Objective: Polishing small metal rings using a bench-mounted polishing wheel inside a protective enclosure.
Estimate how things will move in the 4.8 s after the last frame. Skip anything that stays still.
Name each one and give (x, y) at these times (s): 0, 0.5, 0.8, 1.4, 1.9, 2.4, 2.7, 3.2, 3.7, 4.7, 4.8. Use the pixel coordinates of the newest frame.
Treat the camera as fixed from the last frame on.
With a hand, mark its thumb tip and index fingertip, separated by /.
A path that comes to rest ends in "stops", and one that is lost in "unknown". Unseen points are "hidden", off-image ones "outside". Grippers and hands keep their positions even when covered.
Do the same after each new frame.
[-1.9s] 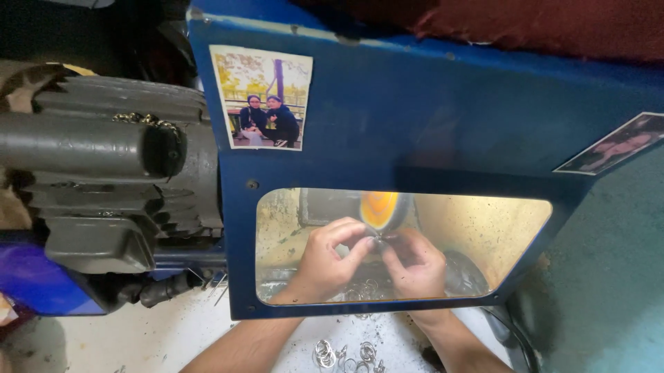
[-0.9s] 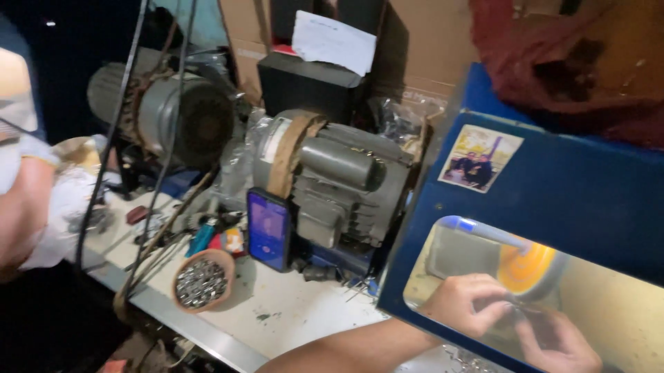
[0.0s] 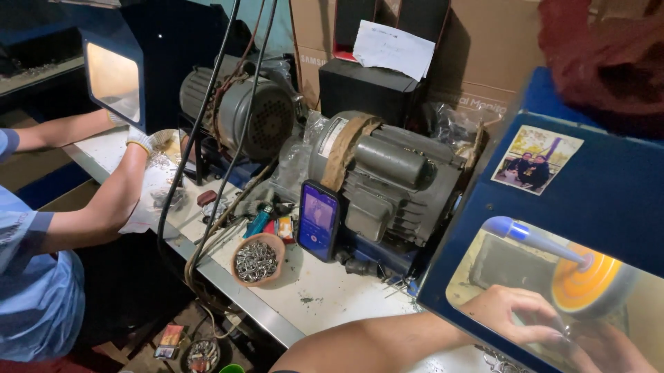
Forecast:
small silver ring: (566, 332) (555, 327) (559, 328) (547, 328) (567, 332) (590, 329) (583, 325) (579, 328) (580, 325) (573, 321) (575, 320)
left hand: (558, 337)/(559, 326) (550, 331)/(553, 321) (552, 331)/(553, 320) (541, 335)/(546, 319) (552, 328)/(557, 326) (567, 327)/(579, 327) (570, 323)/(576, 325) (565, 321)/(567, 324) (565, 325)/(572, 323) (565, 315)/(567, 321) (567, 314)/(569, 321)
right hand: (557, 345)/(540, 307) (566, 346)/(557, 328) (558, 335)/(555, 337) (541, 328)/(559, 322) (564, 341)/(568, 334) (588, 335)/(590, 331) (579, 333)/(581, 327) (581, 335)/(580, 333) (571, 327)/(576, 329) (571, 320)/(583, 332) (571, 320)/(585, 332)

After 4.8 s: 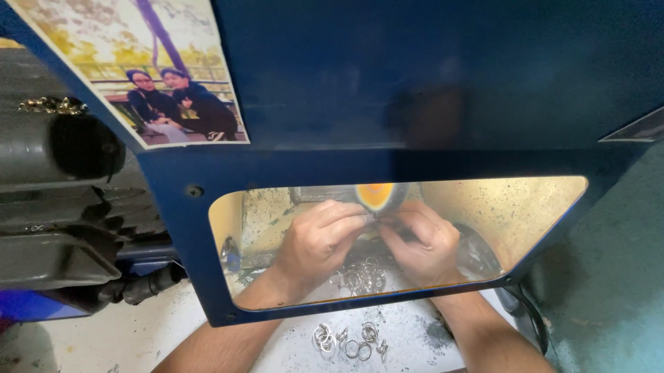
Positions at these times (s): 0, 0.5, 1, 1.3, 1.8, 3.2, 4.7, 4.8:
small silver ring: (376, 218) (375, 219) (388, 242) (384, 239) (375, 229) (378, 223) (372, 217) (371, 216)
left hand: (367, 219)/(371, 225) (367, 218)/(372, 222) (377, 250)/(384, 251) (377, 249)/(380, 245) (373, 237)/(367, 233) (369, 225)/(375, 222) (370, 218)/(367, 216) (368, 215)/(366, 215)
right hand: (374, 216)/(386, 222) (368, 213)/(382, 220) (386, 243)/(385, 249) (381, 240)/(382, 246) (370, 234)/(380, 230) (381, 221)/(383, 222) (370, 214)/(361, 213) (371, 214)/(363, 214)

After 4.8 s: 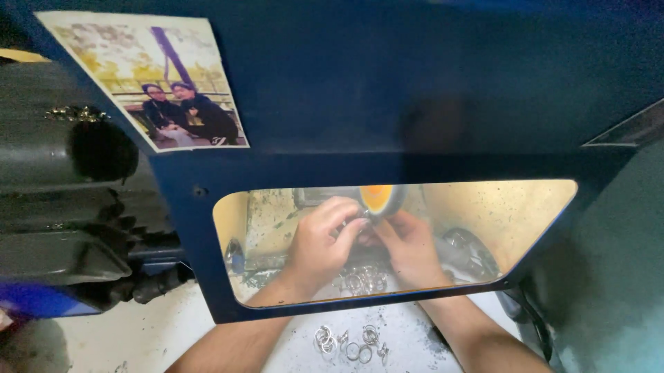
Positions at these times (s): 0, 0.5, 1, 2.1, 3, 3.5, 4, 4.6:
small silver ring: (371, 219) (374, 219) (378, 246) (367, 234) (380, 225) (376, 239) (377, 277) hidden
left hand: (368, 217)/(366, 217) (371, 219)/(370, 218) (370, 248)/(372, 243) (364, 232)/(364, 230) (379, 226)/(377, 225) (369, 232)/(362, 226) (347, 210)/(355, 223) (345, 206)/(351, 220)
right hand: (372, 216)/(364, 216) (372, 216)/(367, 220) (378, 255)/(382, 246) (373, 238)/(378, 227) (379, 229)/(385, 226) (386, 238)/(386, 238) (387, 267)/(373, 267) (373, 295)/(370, 293)

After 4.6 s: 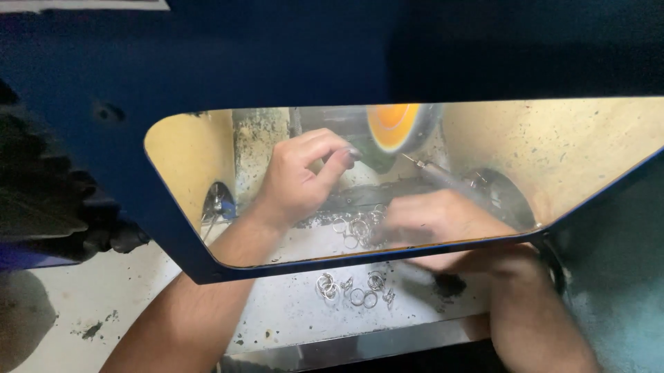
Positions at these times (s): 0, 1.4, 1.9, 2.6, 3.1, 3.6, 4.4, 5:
small silver ring: hidden hidden hidden hidden (324, 283) (330, 280) (387, 267) (401, 294)
left hand: (351, 144)/(358, 162) (357, 153)/(359, 159) (357, 154)/(359, 160) (358, 155)/(358, 164) (359, 157)/(359, 164) (360, 159)/(361, 163) (366, 169)/(357, 181) (334, 325)/(337, 301)
right hand: (383, 247)/(379, 245) (324, 300)/(323, 277) (325, 292)/(323, 281) (326, 292)/(331, 277) (330, 291)/(336, 270) (335, 273)/(339, 277) (402, 261)/(409, 267) (405, 293)/(398, 298)

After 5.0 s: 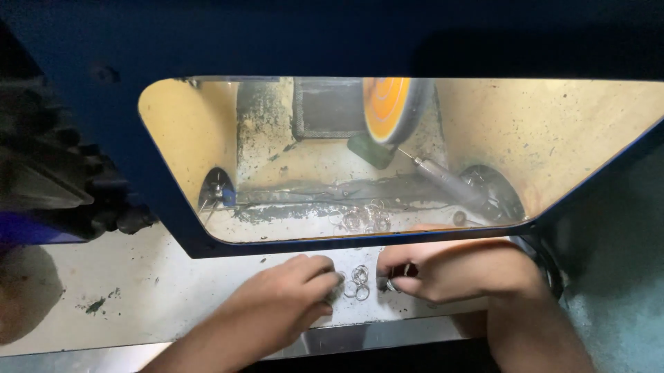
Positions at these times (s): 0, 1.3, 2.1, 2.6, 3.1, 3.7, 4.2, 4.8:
small silver ring: (391, 284) (403, 182) (379, 158) (373, 140) (374, 155) (371, 145) (379, 153) (369, 144)
left hand: (325, 312)/(329, 289) (377, 231)/(372, 185) (378, 152)/(382, 154) (370, 142)/(376, 146) (370, 158)/(372, 157) (369, 145)/(371, 153) (374, 154)/(381, 156) (369, 152)/(374, 149)
right hand: (394, 283)/(388, 288) (405, 179)/(399, 163) (382, 161)/(379, 156) (377, 146)/(380, 139) (379, 160)/(385, 154) (373, 152)/(370, 149) (385, 157)/(380, 152) (379, 154)/(374, 145)

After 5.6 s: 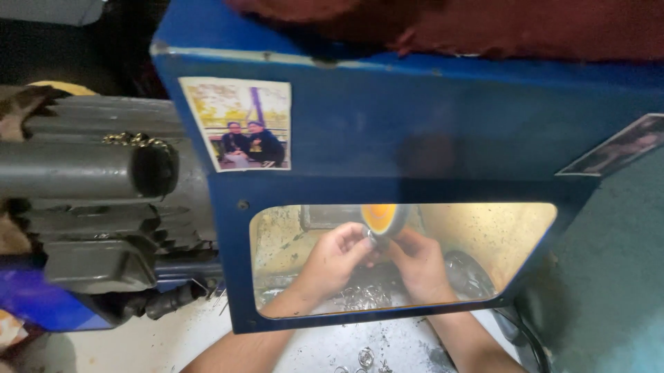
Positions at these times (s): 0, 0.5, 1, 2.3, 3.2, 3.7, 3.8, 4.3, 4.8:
small silver ring: (371, 236) (378, 245) (374, 234) (373, 236) (379, 240) (377, 239) (374, 240) (382, 248) (382, 241)
left hand: (374, 240)/(378, 235) (375, 247)/(373, 247) (382, 236)/(384, 237) (378, 237)/(380, 237) (376, 239)/(379, 245) (377, 239)/(378, 244) (373, 237)/(373, 243) (387, 259)/(379, 256) (380, 244)/(380, 248)
right hand: (375, 240)/(372, 239) (384, 246)/(381, 230) (377, 235)/(374, 232) (377, 239)/(375, 241) (383, 240)/(376, 239) (384, 235)/(379, 236) (378, 236)/(373, 236) (384, 262)/(380, 253) (381, 244)/(376, 242)

